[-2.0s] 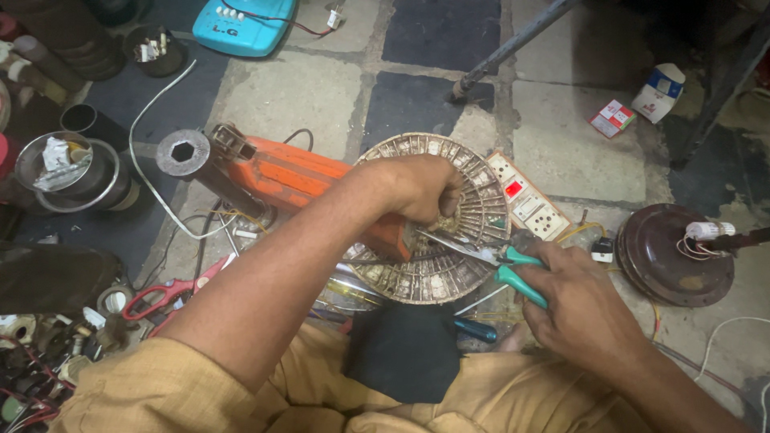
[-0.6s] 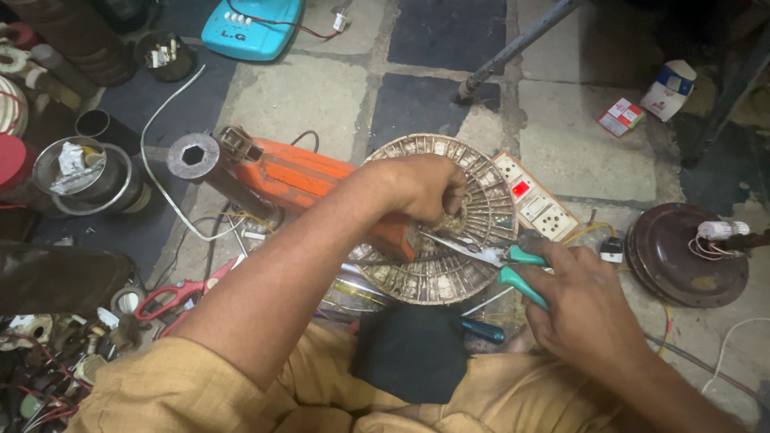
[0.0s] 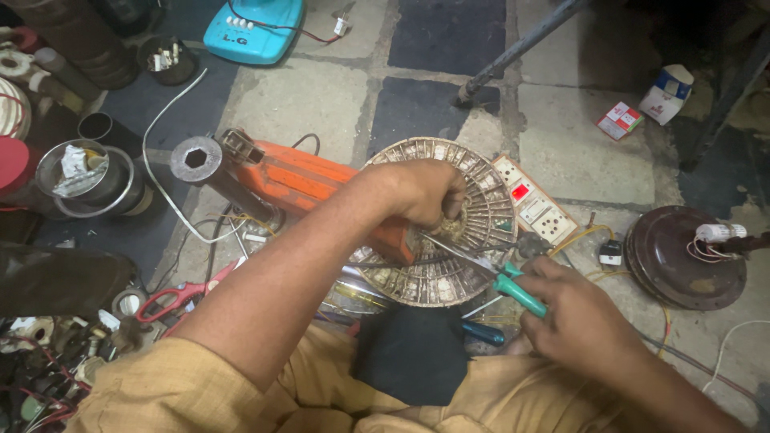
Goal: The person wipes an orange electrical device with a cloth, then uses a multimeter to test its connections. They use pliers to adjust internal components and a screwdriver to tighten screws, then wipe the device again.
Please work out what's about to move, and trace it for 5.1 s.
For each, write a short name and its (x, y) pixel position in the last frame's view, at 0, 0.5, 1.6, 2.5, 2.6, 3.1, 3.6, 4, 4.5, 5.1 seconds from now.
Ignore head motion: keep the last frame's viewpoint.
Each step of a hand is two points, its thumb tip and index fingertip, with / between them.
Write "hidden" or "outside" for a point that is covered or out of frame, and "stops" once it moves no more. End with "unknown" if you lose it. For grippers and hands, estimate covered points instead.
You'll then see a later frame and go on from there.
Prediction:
orange heat sealer with metal arm: (308, 185) (308, 185) (308, 185) (317, 200) stops
long-nose pliers with teal handles: (493, 272) (489, 275) (498, 260) (486, 245) (477, 243) (452, 244) (450, 243) (450, 243) (435, 249) (436, 249)
left hand: (430, 227)/(446, 217) (427, 227)/(444, 217) (426, 176)/(427, 169) (371, 228)/(326, 177) (373, 226)/(328, 179) (371, 231)/(332, 182) stops
right hand: (525, 321)/(509, 284) (522, 320)/(494, 305) (536, 314)/(511, 262) (525, 299)/(505, 250) (520, 297)/(497, 249) (499, 292)/(475, 246) (497, 293)/(477, 248) (496, 296)/(474, 249) (481, 291)/(461, 259) (478, 291)/(461, 259)

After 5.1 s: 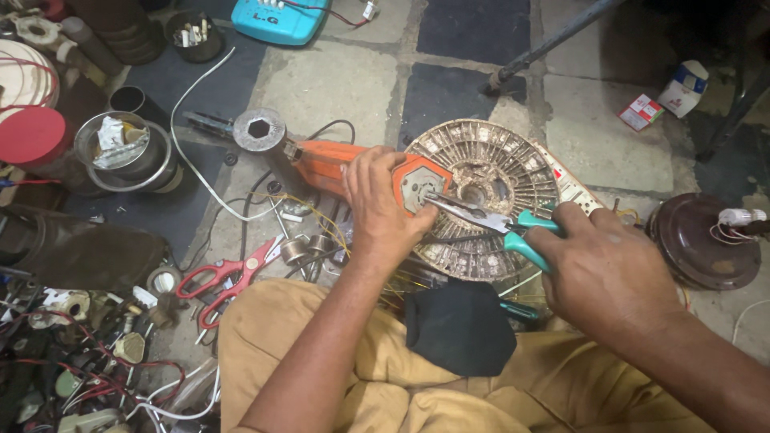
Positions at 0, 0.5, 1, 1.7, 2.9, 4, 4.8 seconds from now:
long-nose pliers with teal handles: (503, 224) (500, 227) (508, 216) (513, 205) (512, 200) (512, 206) (509, 210)
right hand: (548, 263)/(529, 234) (552, 276)/(527, 237) (567, 252)/(534, 219) (572, 226)/(550, 205) (563, 223)/(550, 197) (570, 224)/(547, 201) (566, 229)/(545, 211)

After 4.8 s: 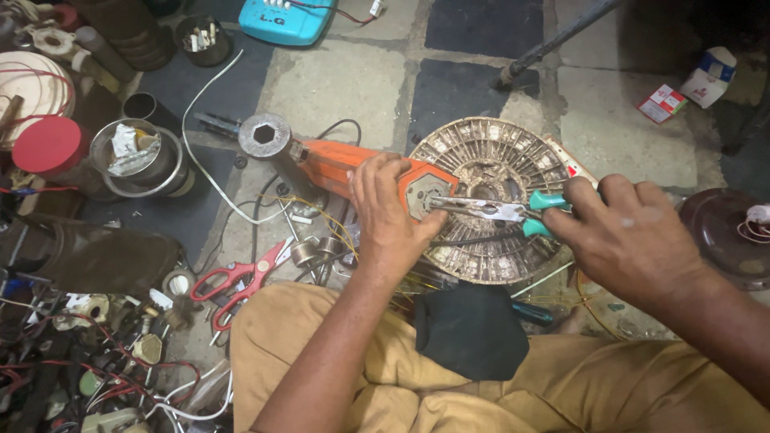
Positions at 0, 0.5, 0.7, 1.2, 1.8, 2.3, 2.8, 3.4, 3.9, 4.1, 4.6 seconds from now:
orange heat sealer with metal arm: (366, 173) (364, 174) (366, 173) (361, 174) (353, 177) (356, 177) (378, 189) (384, 189) (384, 183) (380, 184) (374, 183)
long-nose pliers with teal handles: (519, 213) (515, 219) (514, 223) (506, 240) (500, 240) (510, 240) (531, 220) stops
small yellow screwdriver: hidden hidden hidden hidden hidden hidden hidden hidden (516, 318) (493, 242) (483, 234)
left hand: (440, 213)/(404, 161) (439, 211)/(401, 161) (438, 213)/(404, 161) (432, 211)/(400, 162) (432, 213)/(399, 162) (432, 215)/(400, 162) (426, 215)/(403, 166) (431, 198)/(410, 170) (427, 213)/(413, 168) (435, 206)/(412, 166) (432, 208)/(412, 165)
right hand: (578, 232)/(555, 213) (571, 245)/(544, 221) (569, 257)/(548, 227) (552, 290)/(531, 255) (542, 298)/(524, 259) (553, 306)/(538, 261) (516, 288)/(510, 272) (423, 299)/(422, 299) (491, 319)/(491, 294) (511, 258)/(499, 226) (474, 237)/(467, 212)

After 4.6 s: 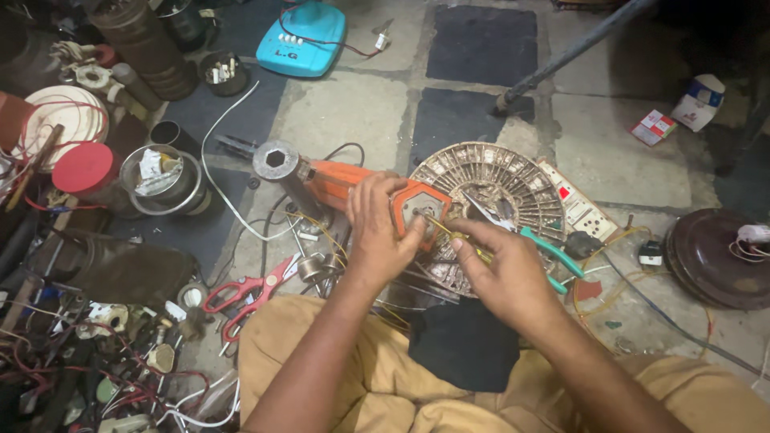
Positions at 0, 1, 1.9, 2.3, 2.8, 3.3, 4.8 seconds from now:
small yellow screwdriver: (463, 241) (488, 247) (493, 238) (487, 232) (481, 242) (466, 220) hidden
black cloth: (463, 345) (463, 345) (463, 345) (463, 345) (463, 345) (463, 345) (394, 244)
left hand: (420, 219)/(400, 180) (430, 235)/(400, 180) (419, 230)/(400, 181) (414, 232)/(400, 180) (407, 222)/(399, 181) (418, 226)/(401, 183) (398, 160)/(411, 174)
right hand: (454, 243)/(449, 221) (475, 244)/(473, 225) (479, 233)/(474, 215) (481, 236)/(473, 213) (474, 249)/(466, 228) (463, 230)/(462, 200) (422, 236)/(423, 210)

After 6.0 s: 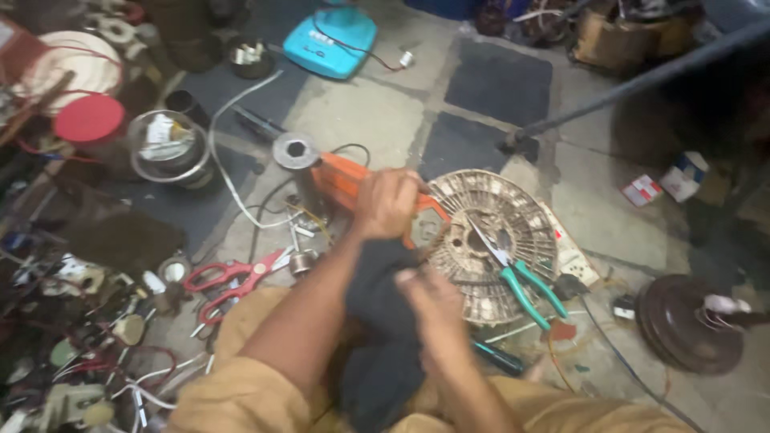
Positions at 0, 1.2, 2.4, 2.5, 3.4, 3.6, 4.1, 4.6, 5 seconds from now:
orange heat sealer with metal arm: (373, 196) (364, 182) (512, 232) (511, 231) (506, 226) (505, 233) (486, 257) (483, 281) (498, 249)
black cloth: (383, 315) (394, 328) stops
left hand: (421, 185)/(426, 184) (329, 188)/(341, 184) (407, 230)/(404, 172) (410, 225)/(405, 172) (407, 221)/(401, 185) (400, 225)/(400, 200) (393, 144)/(403, 163) (360, 102)/(397, 132) (301, 94)/(378, 112)
right hand: (406, 271)/(407, 260) (373, 231)/(412, 183) (622, 236)/(576, 242) (621, 237)/(577, 241) (613, 228)/(572, 230) (622, 239)/(584, 235) (602, 293)/(614, 249) (579, 342)/(613, 287) (566, 322)/(604, 263)

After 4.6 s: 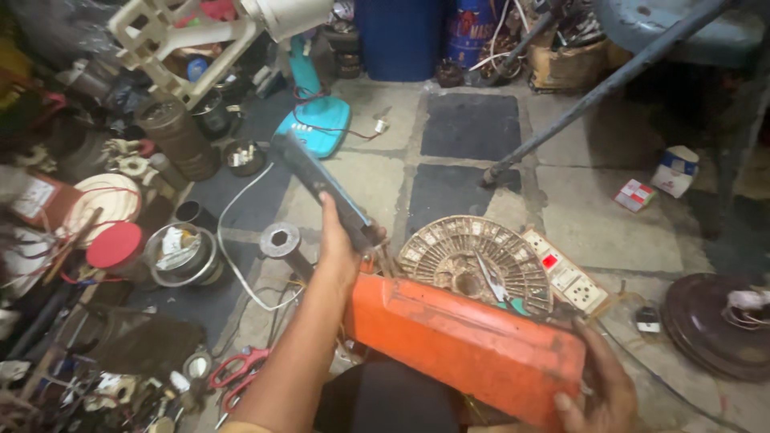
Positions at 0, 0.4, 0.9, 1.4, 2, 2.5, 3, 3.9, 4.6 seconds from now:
orange heat sealer with metal arm: (457, 340) (453, 310) (417, 306) (405, 315) (394, 296) (411, 287) (406, 285) (379, 329) (388, 332)
left hand: (320, 197)/(360, 213) (254, 212)/(322, 212) (233, 278)/(298, 263) (295, 343)/(304, 324) (283, 329)/(297, 318) (285, 323)/(303, 310) (286, 320)/(303, 309) (285, 334)/(295, 323) (284, 332)/(296, 320)
right hand: (560, 388)/(583, 324) (546, 368)/(562, 303) (528, 335)/(513, 273) (511, 274)/(505, 265) (404, 310)/(395, 281) (427, 299)/(425, 283) (419, 295)/(414, 274) (353, 342)/(347, 332) (362, 350)/(354, 332)

